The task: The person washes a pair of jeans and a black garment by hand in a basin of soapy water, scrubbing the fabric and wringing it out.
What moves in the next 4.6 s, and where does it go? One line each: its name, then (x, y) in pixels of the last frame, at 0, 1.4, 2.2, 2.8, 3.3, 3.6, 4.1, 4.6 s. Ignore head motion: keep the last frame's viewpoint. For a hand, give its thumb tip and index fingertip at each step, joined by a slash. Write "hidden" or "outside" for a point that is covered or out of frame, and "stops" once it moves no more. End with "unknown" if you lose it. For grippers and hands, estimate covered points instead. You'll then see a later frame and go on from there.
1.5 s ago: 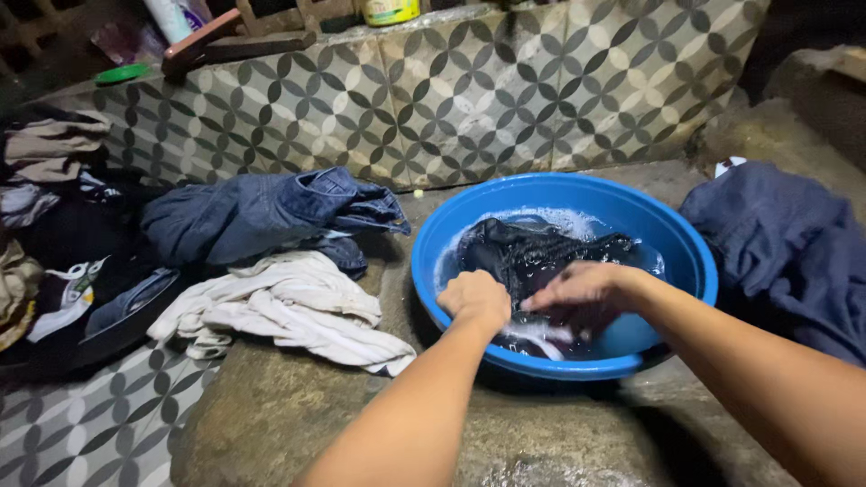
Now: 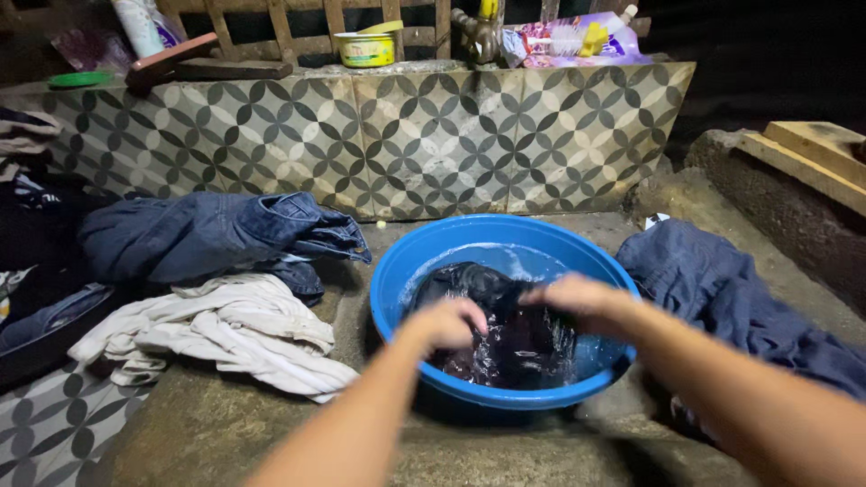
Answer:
black garment: (498, 325) (499, 312) (511, 220) (536, 213) (537, 226) (534, 228) (515, 238) (512, 226)
left hand: (464, 346)/(482, 326) (471, 355)/(486, 318) (508, 346)/(453, 261) (515, 160)/(522, 181) (484, 251)/(455, 259) (466, 222)/(521, 252) (453, 201)/(452, 189) (565, 295)/(583, 274)
right hand: (523, 299)/(524, 306) (523, 386)/(527, 312) (551, 137)/(536, 152) (552, 252)/(511, 255) (612, 161)/(556, 169) (574, 140)/(519, 160) (578, 192)/(533, 203) (520, 195)/(526, 215)

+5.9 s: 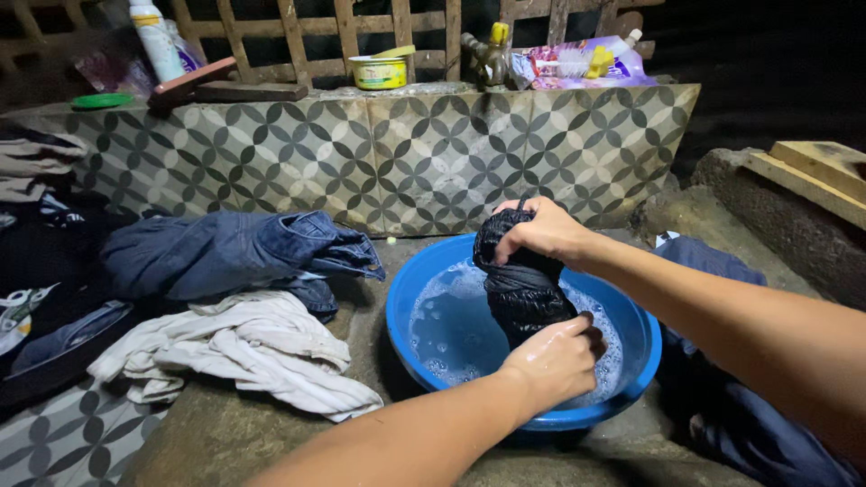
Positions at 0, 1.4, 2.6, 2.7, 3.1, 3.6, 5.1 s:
black garment: (521, 284) (525, 301) (512, 349) (513, 348) (524, 296) (508, 270) (540, 306)
left hand: (574, 378)/(568, 379) (535, 390)/(543, 391) (482, 320)/(421, 327) (481, 318)/(430, 322) (536, 279)/(540, 246) (549, 350)/(553, 354) (515, 257)/(506, 256)
right hand: (501, 258)/(491, 237) (523, 248)/(521, 243) (533, 324)/(529, 344) (536, 321)/(528, 339) (544, 266)/(524, 274) (498, 224)/(497, 228) (568, 253)/(550, 262)

